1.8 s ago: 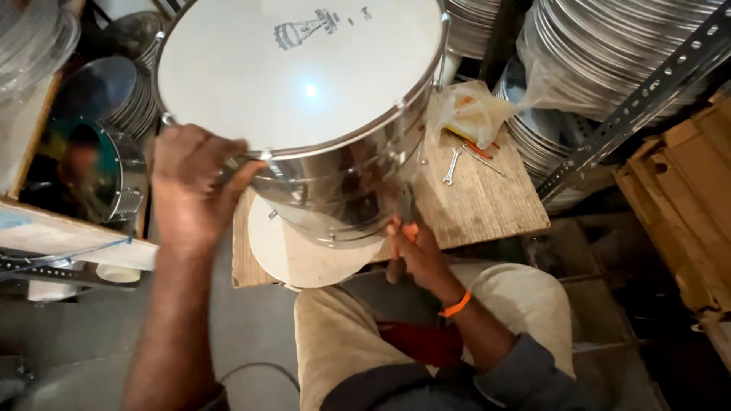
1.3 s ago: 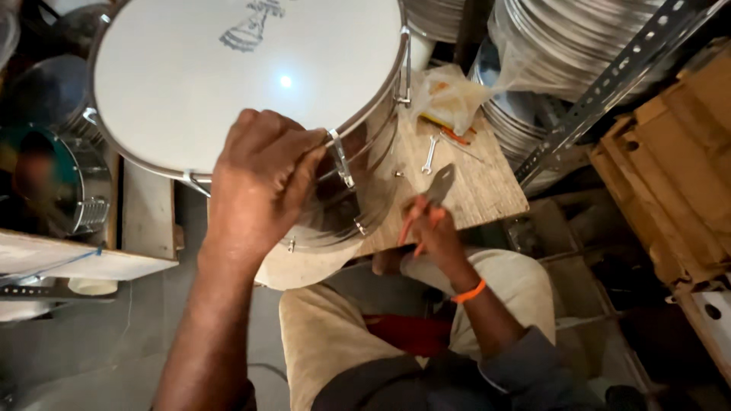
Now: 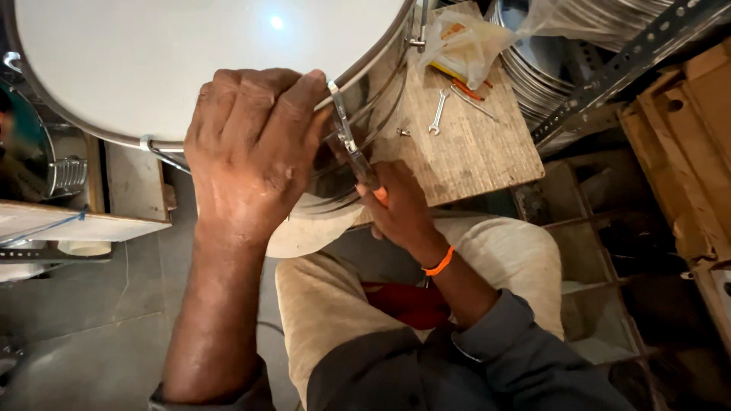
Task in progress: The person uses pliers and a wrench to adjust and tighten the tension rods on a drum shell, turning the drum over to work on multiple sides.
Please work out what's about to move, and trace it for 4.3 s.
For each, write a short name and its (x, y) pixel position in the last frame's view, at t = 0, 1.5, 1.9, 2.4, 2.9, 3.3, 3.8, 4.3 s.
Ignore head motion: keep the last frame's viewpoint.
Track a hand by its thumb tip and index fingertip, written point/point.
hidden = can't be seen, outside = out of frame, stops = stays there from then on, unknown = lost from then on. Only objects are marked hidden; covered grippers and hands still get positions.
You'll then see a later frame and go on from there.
steel drum with white head: (234, 63) (228, 79) (229, 83) (227, 87) (225, 84) stops
orange-handled pliers: (372, 185) (371, 184) (368, 203) (370, 187) (366, 195) (372, 185) (365, 196) (372, 181)
right hand: (361, 186)/(364, 177) (359, 190)/(356, 185) (360, 211)/(351, 220) (356, 189)/(360, 189) (354, 205)/(345, 206) (353, 193)/(350, 183) (353, 207)/(349, 226) (357, 183)/(356, 178)

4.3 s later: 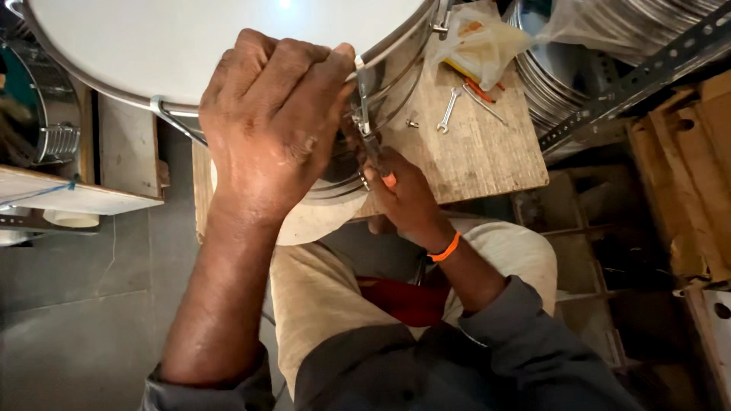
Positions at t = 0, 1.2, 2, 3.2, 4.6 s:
right hand: (366, 169)/(366, 165) (370, 183)/(369, 182) (360, 176)/(358, 168) stops

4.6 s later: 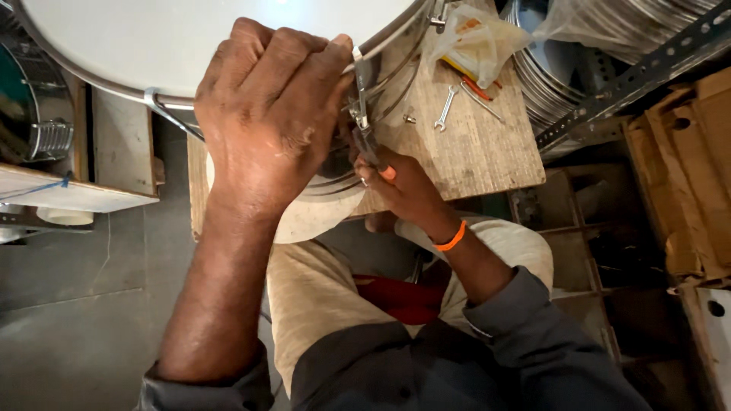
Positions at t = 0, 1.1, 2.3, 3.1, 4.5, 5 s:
orange-handled pliers: (378, 163) (379, 162) (383, 162) (375, 186) (383, 165) (375, 176)
right hand: (361, 172)/(356, 162) (364, 174)/(356, 168) (364, 166)/(362, 158) (361, 197)/(357, 220) (366, 166)/(365, 161) (368, 187)/(356, 198)

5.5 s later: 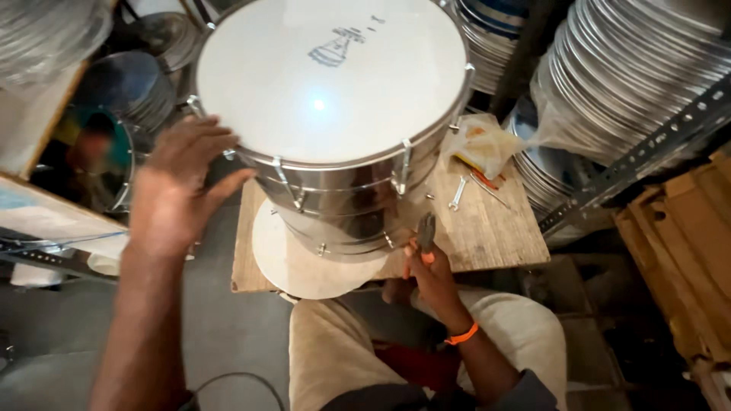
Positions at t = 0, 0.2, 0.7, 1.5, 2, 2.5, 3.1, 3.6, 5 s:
steel drum with white head: (333, 120) (342, 127) (325, 122) (351, 126) (349, 135) (351, 135) (350, 138) (344, 143) (341, 147)
orange-handled pliers: (423, 245) (422, 256) (443, 208) (404, 246) (408, 240) (411, 256) (410, 241) (407, 256) (414, 247)
left hand: (257, 172)/(236, 140) (269, 179)/(250, 148) (371, 190)/(347, 187) (398, 171)/(409, 153) (397, 173)/(411, 156) (400, 169)/(412, 156) (394, 171)/(407, 159) stops
right hand: (409, 253)/(406, 253) (403, 260)/(403, 256) (432, 212)/(422, 201) (393, 255)/(388, 248) (396, 247)/(392, 239) (411, 262)/(399, 281) (396, 237)/(399, 232) (392, 258)/(391, 290) (401, 251)/(400, 243)

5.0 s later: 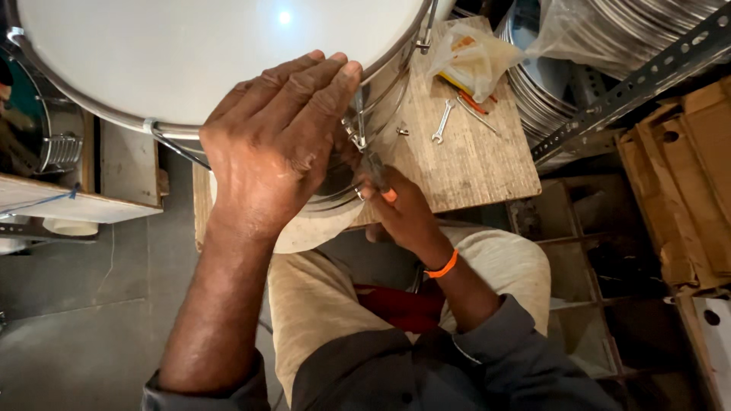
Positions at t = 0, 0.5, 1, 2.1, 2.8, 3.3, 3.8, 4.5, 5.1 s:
steel drum with white head: (243, 59) (242, 63) (246, 61) (247, 66) (238, 66) stops
orange-handled pliers: (382, 185) (376, 180) (376, 182) (373, 187) (368, 192) (374, 179) (371, 203) (374, 184) (369, 196)
right hand: (365, 192)/(364, 181) (358, 182)/(361, 179) (356, 186)/(352, 182) (358, 194)/(351, 194) (355, 199)/(352, 223) (358, 185)/(355, 179) (365, 211)/(365, 231) (354, 196)/(355, 190) (354, 203)/(349, 226)

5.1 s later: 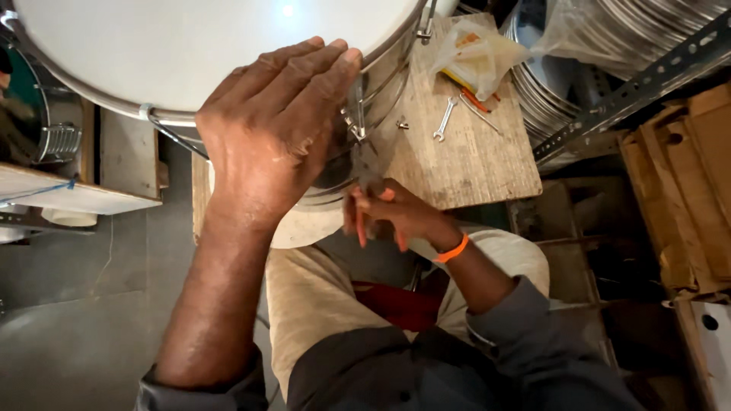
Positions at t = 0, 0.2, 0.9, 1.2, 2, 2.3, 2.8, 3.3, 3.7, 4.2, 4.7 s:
steel drum with white head: (240, 54) (242, 58) (234, 60) (240, 59) (234, 56) (239, 53) (234, 50) (230, 20) (231, 28) (256, 51) (253, 61)
orange-handled pliers: (371, 192) (375, 181) (381, 174) (379, 177) (356, 204) (385, 301) (394, 285) (391, 175) (439, 161) (364, 194) (374, 189)
left hand: (333, 80)/(352, 54) (340, 83)/(353, 53) (329, 84)/(351, 59) (331, 91)/(348, 57) (338, 80)/(348, 54) (350, 89)/(353, 53) (127, 108)/(105, 91) (185, 115)/(137, 91) (326, 108)/(312, 84) (349, 102)/(341, 82) (348, 100)/(337, 89)
right hand: (356, 198)/(350, 222) (354, 187)/(348, 182) (362, 184)/(358, 177) (359, 190)/(357, 174) (343, 217)/(348, 232) (370, 306)/(369, 302) (384, 305)/(379, 306) (365, 187)/(371, 182) (415, 170)/(407, 166) (352, 198)/(346, 180) (361, 192)/(361, 187)

